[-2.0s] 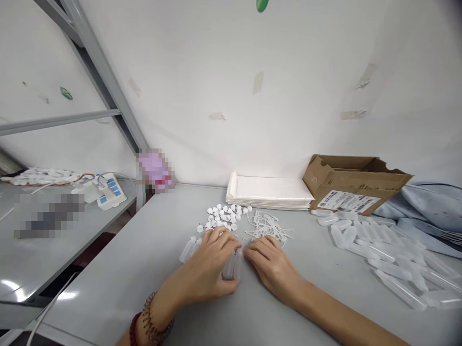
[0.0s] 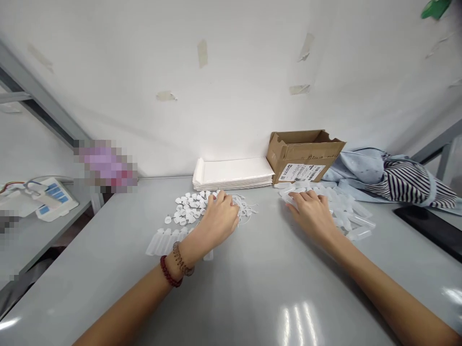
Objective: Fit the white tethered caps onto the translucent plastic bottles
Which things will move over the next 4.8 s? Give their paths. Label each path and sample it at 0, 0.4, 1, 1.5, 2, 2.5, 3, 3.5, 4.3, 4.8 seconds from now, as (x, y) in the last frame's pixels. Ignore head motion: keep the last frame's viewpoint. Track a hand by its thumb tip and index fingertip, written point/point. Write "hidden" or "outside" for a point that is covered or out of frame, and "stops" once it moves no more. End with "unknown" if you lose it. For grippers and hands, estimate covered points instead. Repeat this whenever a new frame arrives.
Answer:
translucent plastic bottle: (291, 202) (291, 205) (255, 235) (256, 232) (256, 234) (257, 232) (258, 234) (255, 237) (260, 237) (260, 239)
white tethered cap: hidden (229, 213) (248, 226) (247, 225) (247, 230) (249, 225) (250, 229) (246, 234) (259, 225) (258, 231)
left hand: (237, 213)/(234, 219) (230, 211)/(232, 215) (248, 224)/(247, 232) (246, 223)/(246, 228) (246, 228)/(242, 230) (248, 227)/(250, 236) (249, 231)/(249, 233) (247, 232)/(245, 236) (255, 232)/(254, 228) (258, 234)/(259, 233)
right hand: (291, 202)/(289, 197) (283, 203)/(282, 197) (255, 237)/(250, 228) (258, 235)/(252, 225) (257, 239)/(251, 229) (257, 238)/(253, 229) (258, 238)/(254, 230) (256, 242)/(248, 233) (255, 235)/(254, 231) (255, 240)/(254, 235)

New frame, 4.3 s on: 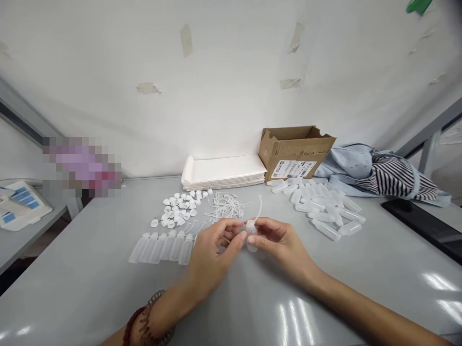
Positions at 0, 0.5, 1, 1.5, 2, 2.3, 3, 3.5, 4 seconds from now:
translucent plastic bottle: (252, 238) (252, 241) (250, 244) (252, 247) (250, 251) (242, 249) (205, 248) (206, 247) (206, 241)
white tethered cap: (251, 225) (250, 232) (247, 231) (249, 231) (254, 234) (247, 232) (214, 234) (216, 232) (214, 223)
left hand: (246, 232)/(245, 228) (249, 235)/(251, 234) (244, 236)/(249, 229) (249, 249)/(254, 229) (248, 253)/(257, 230) (240, 255)/(250, 228) (209, 263)/(219, 236) (211, 259)/(220, 235) (213, 251)/(214, 236)
right hand: (247, 236)/(245, 232) (247, 242)/(246, 236) (245, 245)/(247, 234) (248, 239)/(249, 232) (250, 233)/(245, 236) (251, 231)/(240, 237) (227, 233)/(229, 243) (226, 237)/(221, 236) (224, 228)/(219, 232)

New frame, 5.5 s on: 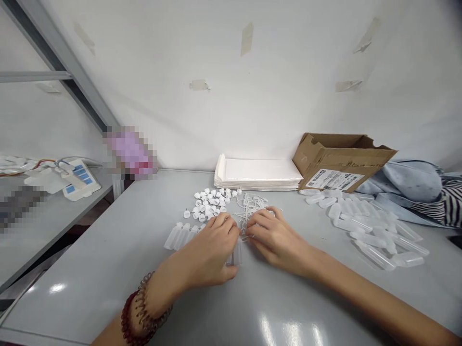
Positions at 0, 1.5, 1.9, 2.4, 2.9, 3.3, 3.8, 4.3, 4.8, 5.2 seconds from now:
translucent plastic bottle: (238, 252) (253, 263) (253, 263) (253, 263) (253, 263) (253, 263) (253, 263) (253, 263) hidden hidden
translucent plastic bottle: hidden hidden (348, 221) (325, 218) (317, 231) (314, 254) (309, 255) (308, 255) (307, 264) (299, 254)
white tethered cap: hidden (287, 223) (282, 218) (294, 219) (299, 224) (299, 232) (294, 232) (292, 232) (297, 243) hidden
left hand: (235, 265)/(238, 248) (277, 231)/(279, 236) (282, 213)/(278, 220) (287, 224)/(285, 224) (287, 228)/(291, 231) (292, 232)/(293, 232) (286, 228)/(289, 231) (282, 220)/(289, 226) (296, 248)/(301, 246) (289, 247)/(293, 252)
right hand: (252, 235)/(248, 239) (347, 213)/(337, 209) (351, 226)/(341, 222) (335, 218)/(322, 198) (326, 232)/(321, 227) (321, 256)/(297, 222) (312, 255)/(291, 225) (312, 255)/(292, 226) (307, 263)/(284, 245) (299, 255)/(285, 244)

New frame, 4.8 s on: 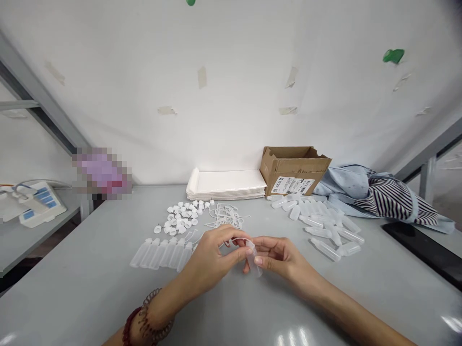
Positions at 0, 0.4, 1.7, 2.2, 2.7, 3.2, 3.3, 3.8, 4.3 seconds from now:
translucent plastic bottle: (254, 261) (255, 254) (258, 249) (256, 244) (265, 254) (250, 258) (247, 258) (241, 269) (238, 258)
white tethered cap: (248, 244) hidden (245, 245) (245, 247) (252, 240) (241, 245) (238, 245) (240, 254) (238, 247)
left hand: (248, 248)/(253, 246) (244, 249)/(248, 252) (246, 240)/(246, 249) (249, 242)/(252, 249) (251, 248)/(257, 239) (245, 247)/(241, 254) (242, 245)/(236, 252) (237, 254)/(228, 259) (236, 248)/(227, 253)
right hand: (253, 260)/(238, 247) (255, 255)/(245, 246) (261, 258)/(249, 238) (258, 246)/(250, 237) (263, 243)/(253, 252) (254, 244)/(248, 265) (251, 246)/(244, 262) (250, 247)/(247, 263) (258, 244)/(250, 244)

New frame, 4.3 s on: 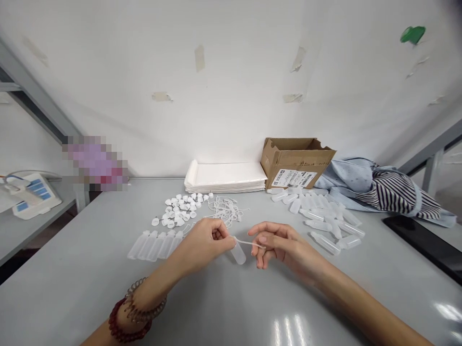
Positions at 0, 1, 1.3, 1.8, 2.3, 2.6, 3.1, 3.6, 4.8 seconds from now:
translucent plastic bottle: (238, 251) (257, 248) (257, 246) (256, 259) (259, 234) (258, 236) (258, 242) (257, 245) (259, 247)
white tethered cap: (237, 240) (244, 244) (246, 244) (248, 261) (242, 237) (243, 229) (248, 234) (252, 230) (259, 231)
left hand: (235, 241)/(225, 246) (244, 247)/(245, 250) (244, 247)/(249, 248) (246, 265)/(243, 268) (241, 240)/(234, 246) (242, 229)/(241, 234) (246, 235)/(248, 239) (250, 245)/(254, 241) (260, 261)/(263, 231)
right hand: (257, 238)/(250, 238) (252, 257)/(245, 246) (251, 255)/(245, 243) (256, 266)/(254, 262) (262, 229)/(259, 239) (260, 233)/(259, 241) (258, 238)/(256, 246) (257, 238)/(249, 226) (262, 228)/(255, 248)

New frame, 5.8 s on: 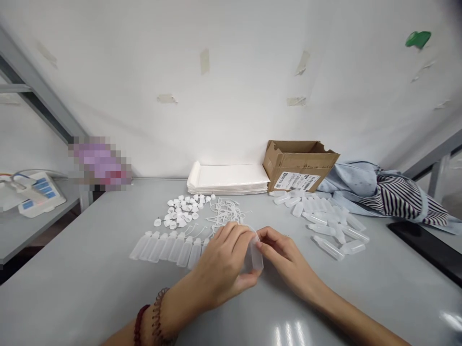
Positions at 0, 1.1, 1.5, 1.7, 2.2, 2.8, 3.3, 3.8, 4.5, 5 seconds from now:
translucent plastic bottle: (256, 255) (217, 261) (215, 256) (214, 256) (221, 255) (231, 257) (229, 255) (234, 247) (226, 251) (227, 251)
white tethered cap: (255, 237) (220, 245) (216, 242) (214, 242) (221, 240) (226, 239) (230, 238) (233, 232) (229, 236) (228, 235)
left hand: (253, 262)/(262, 245) (214, 276)/(222, 248) (213, 271)/(217, 246) (211, 268)/(216, 244) (214, 263)/(212, 241) (248, 285)/(236, 242) (236, 273)/(228, 250) (243, 267)/(238, 232) (231, 264)/(227, 239) (236, 266)/(225, 236)
right hand: (255, 240)/(254, 249) (230, 245)/(227, 236) (226, 261)/(216, 249) (225, 266)/(214, 250) (251, 237)/(244, 231) (259, 247)/(247, 242) (238, 245)/(230, 239) (240, 232)/(236, 229) (230, 244)/(229, 236) (237, 239)/(231, 238)

